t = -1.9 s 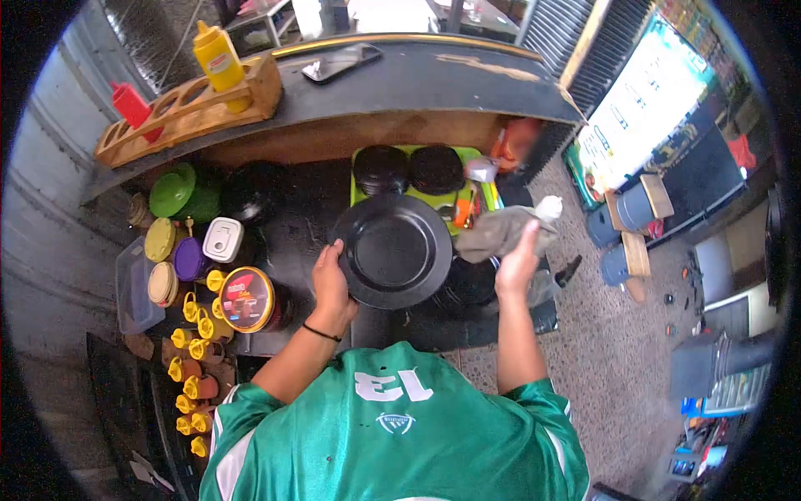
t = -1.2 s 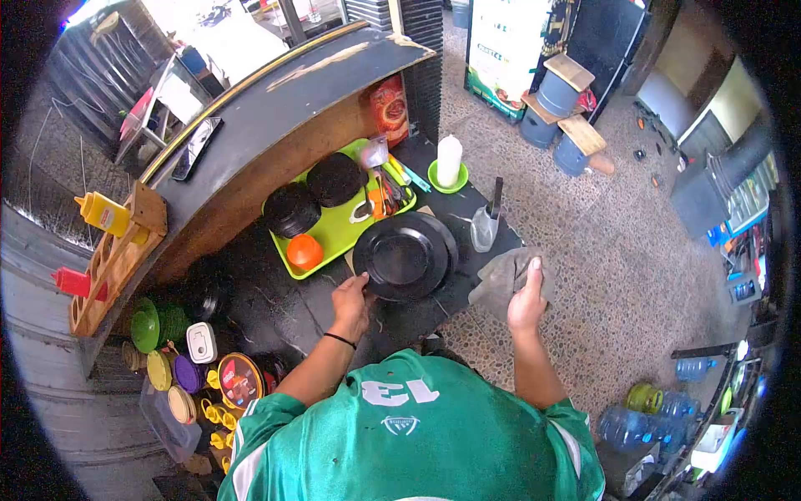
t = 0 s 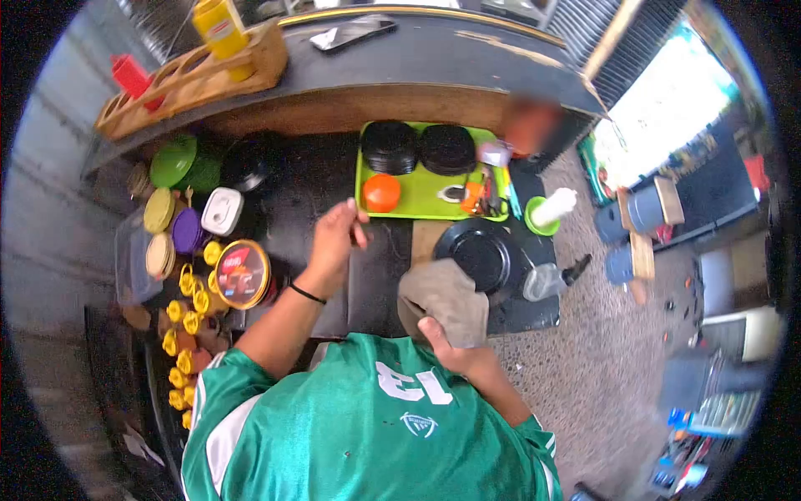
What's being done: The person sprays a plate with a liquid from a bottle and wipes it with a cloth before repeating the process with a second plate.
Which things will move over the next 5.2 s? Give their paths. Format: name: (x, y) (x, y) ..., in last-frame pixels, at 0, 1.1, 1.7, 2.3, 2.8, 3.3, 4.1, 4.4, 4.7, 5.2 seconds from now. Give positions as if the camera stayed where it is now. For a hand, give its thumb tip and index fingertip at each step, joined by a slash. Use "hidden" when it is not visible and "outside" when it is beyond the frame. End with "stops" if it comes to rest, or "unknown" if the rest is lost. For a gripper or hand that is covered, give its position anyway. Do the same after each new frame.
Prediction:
black round plate: (255, 163) (255, 163) (259, 157) (249, 153) (254, 157) (351, 242) (366, 238) (360, 236) (362, 227) (355, 227)
grey-brown cloth: (442, 302) (380, 283) stops
clear spray bottle with black trigger: (552, 278) (552, 278) (552, 278) (553, 278) (575, 285) (435, 320) (424, 333) (446, 318) (446, 326) (500, 304)
left hand: (352, 202)/(360, 218) (268, 181)/(256, 141) (254, 173)/(264, 151) (231, 157)/(234, 139) (224, 178)/(241, 154) (306, 253)/(321, 246) (319, 245)/(346, 240) (311, 242)/(340, 234) (307, 239)/(330, 232) (282, 230)/(325, 213)
right hand: (422, 318)/(418, 297) (557, 274)/(592, 267) (554, 266)/(587, 269) (566, 264)/(589, 261) (596, 261)/(607, 247) (413, 306)/(408, 296) (398, 327)/(392, 319) (427, 305)/(421, 298) (432, 309)/(428, 298) (525, 279)/(529, 273)

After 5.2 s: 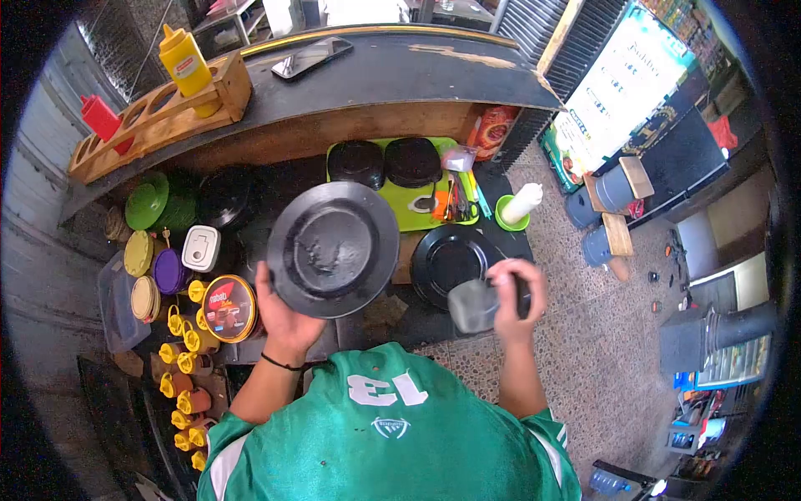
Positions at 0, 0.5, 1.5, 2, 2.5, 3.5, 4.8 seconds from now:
black round plate: (333, 249) (291, 276) (263, 297) (264, 325) (270, 303) (330, 273) (344, 227)
grey-brown cloth: (379, 312) (379, 312) (379, 312) (359, 304) (341, 260) (381, 320) (379, 220)
clear spray bottle with black trigger: (483, 302) (524, 283) (516, 283) stops
left hand: (265, 260)/(304, 239) (270, 274)/(309, 253) (230, 322)/(251, 295) (292, 355)/(260, 330) (235, 320)/(257, 288) (276, 280)/(313, 258) (339, 280)/(324, 239)
right hand: (503, 274)/(506, 267) (549, 256)/(559, 245) (362, 315)/(364, 301) (353, 294)/(341, 269) (352, 232)/(356, 230) (381, 289)/(381, 269) (345, 270)/(347, 222)

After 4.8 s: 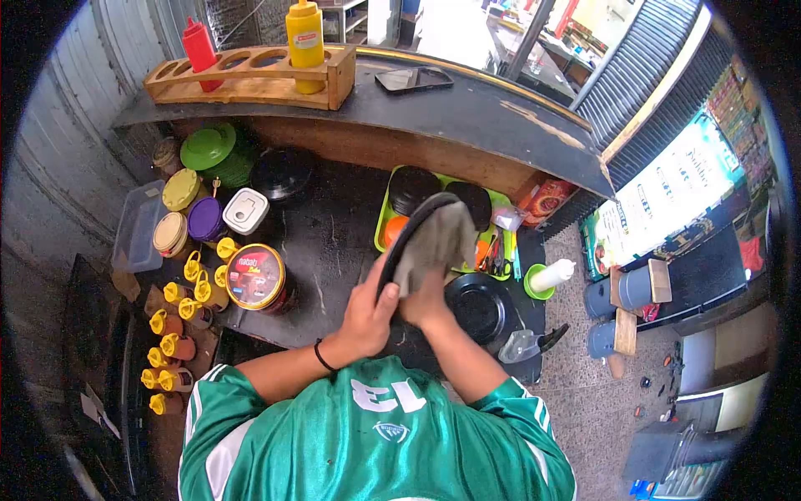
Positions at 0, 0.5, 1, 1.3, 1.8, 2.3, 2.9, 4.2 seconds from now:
black round plate: (413, 240) (404, 220) (422, 200) (404, 224) (393, 198) (437, 209) (387, 211) (392, 219)
grey-brown cloth: (438, 247) (376, 234) (410, 232) (459, 180) (452, 208) (381, 227) (456, 182) (467, 204)
left hand: (395, 284)/(388, 245) (307, 246)/(354, 208) (367, 254)/(376, 218) (363, 272)/(370, 223) (323, 264)/(323, 195) (350, 252)/(374, 226) (329, 230)/(332, 184) (327, 218)/(299, 169)
right hand: (386, 281)/(403, 239) (351, 334)/(331, 273) (374, 299)/(376, 261) (410, 196)/(437, 147) (411, 234)/(422, 182) (368, 277)/(377, 253) (440, 189)/(442, 156) (465, 223)/(462, 199)

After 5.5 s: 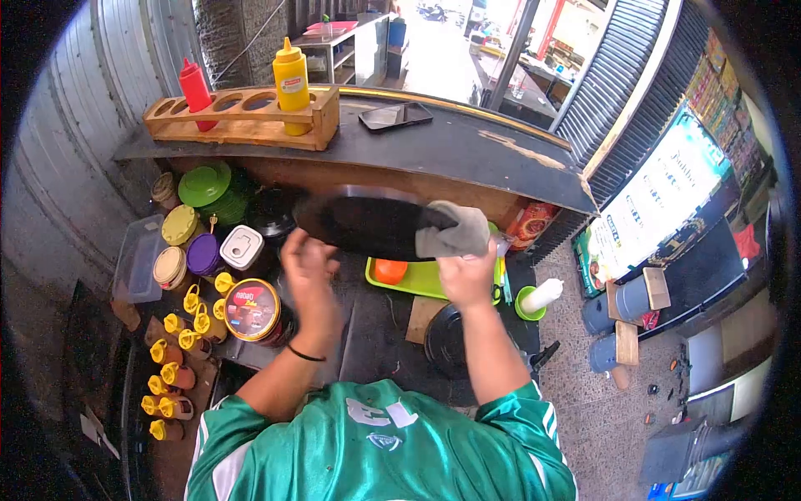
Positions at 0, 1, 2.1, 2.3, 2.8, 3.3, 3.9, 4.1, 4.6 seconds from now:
black round plate: (373, 224) (387, 206) (421, 241) (350, 224) (379, 249) (372, 224) (331, 240) (337, 198) (348, 227)
grey-brown cloth: (454, 232) (456, 284) (385, 267) (407, 288) (410, 243) (409, 253) (331, 222) (295, 241) (382, 235)
left hand: (312, 246)/(308, 233) (305, 204)/(353, 178) (343, 261)/(373, 256) (285, 229)/(325, 209) (365, 297)/(387, 289) (294, 278)/(329, 272) (294, 236)/(332, 245) (268, 214)/(315, 223) (277, 231)/(316, 227)
right hand: (435, 241)/(439, 214) (425, 247)/(479, 225) (366, 303)/(354, 263) (380, 316)/(376, 273) (371, 304)/(393, 207) (373, 286)/(427, 214) (283, 298)/(307, 222) (250, 293)/(271, 237) (358, 255)/(378, 227)

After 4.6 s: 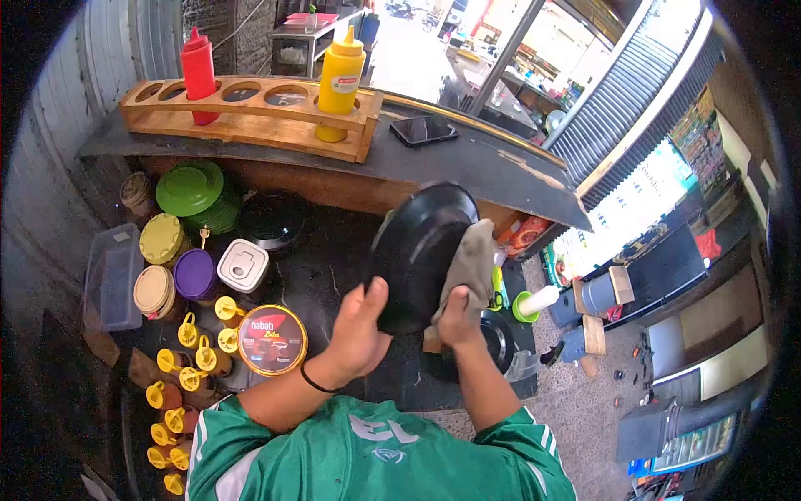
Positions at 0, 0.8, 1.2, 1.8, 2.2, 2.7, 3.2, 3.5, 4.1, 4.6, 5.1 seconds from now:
black round plate: (419, 257) (395, 252) (408, 288) (354, 272) (477, 313) (483, 344) stops
black round plate: (272, 220) (272, 220) (272, 220) (272, 220) (272, 220) (272, 220) (272, 220) (272, 220) (272, 220) (280, 222) (292, 223)
grey-brown cloth: (468, 269) (437, 284) (458, 261) (414, 344) (393, 384) stops
left hand: (370, 272)/(407, 263) (336, 277)/(381, 258) (366, 309)/(402, 297) (325, 283)/(350, 267) (473, 354)/(499, 342) (479, 372)/(499, 369) (488, 374)/(498, 356) (379, 250)/(375, 246) (307, 241)/(299, 203) (295, 237)/(308, 219) (306, 216)/(320, 200)
right hand: (456, 293)/(452, 257) (422, 339)/(432, 285) (445, 305)/(439, 263) (416, 346)/(413, 347) (469, 372)/(464, 382) (502, 400)/(501, 413) (531, 381)/(543, 379) (530, 360)/(568, 353) (526, 359)/(563, 355) (535, 359)/(562, 355) (552, 347)/(571, 339)

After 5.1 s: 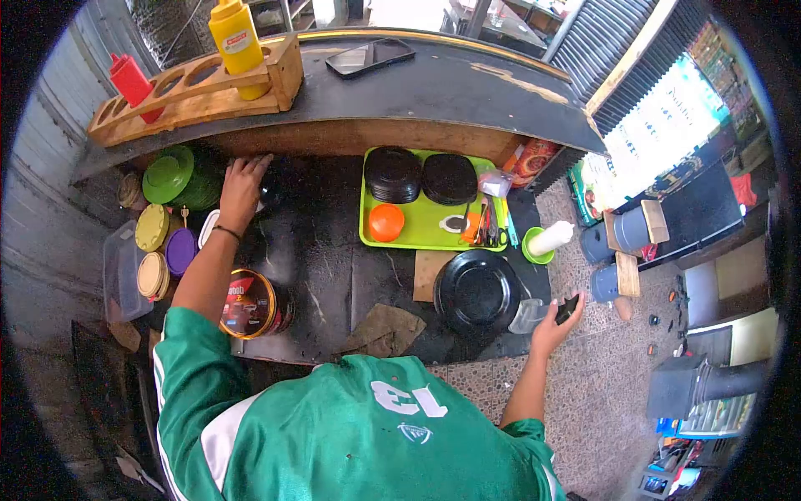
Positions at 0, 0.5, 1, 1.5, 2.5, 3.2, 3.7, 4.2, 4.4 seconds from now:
black round plate: (254, 184) (347, 260) (383, 302) (379, 284) (338, 288) (290, 281) (283, 299) (304, 281) (315, 274)
grey-brown cloth: (383, 332) (383, 332) (383, 332) (383, 332) (383, 332) (383, 332) (378, 340) (567, 233) (613, 263)
clear spray bottle with black trigger: (539, 313) (515, 350) (460, 368) (483, 415) (546, 332) (520, 345) stops
left hand: (255, 177)/(267, 157) (294, 269)/(302, 256) (334, 308)/(347, 298) (328, 306)/(351, 296) (292, 308)/(334, 285) (217, 311)/(262, 269) (212, 327)/(259, 286) (215, 307)/(267, 261) (249, 288)/(292, 261)
right hand: (557, 301)/(582, 292) (506, 315)/(503, 309) (437, 329)/(432, 318) (481, 367)/(481, 361) (552, 306)/(579, 304) (397, 346)/(393, 332) (378, 324)/(380, 321) (623, 315)/(611, 252) (572, 263)/(572, 234)

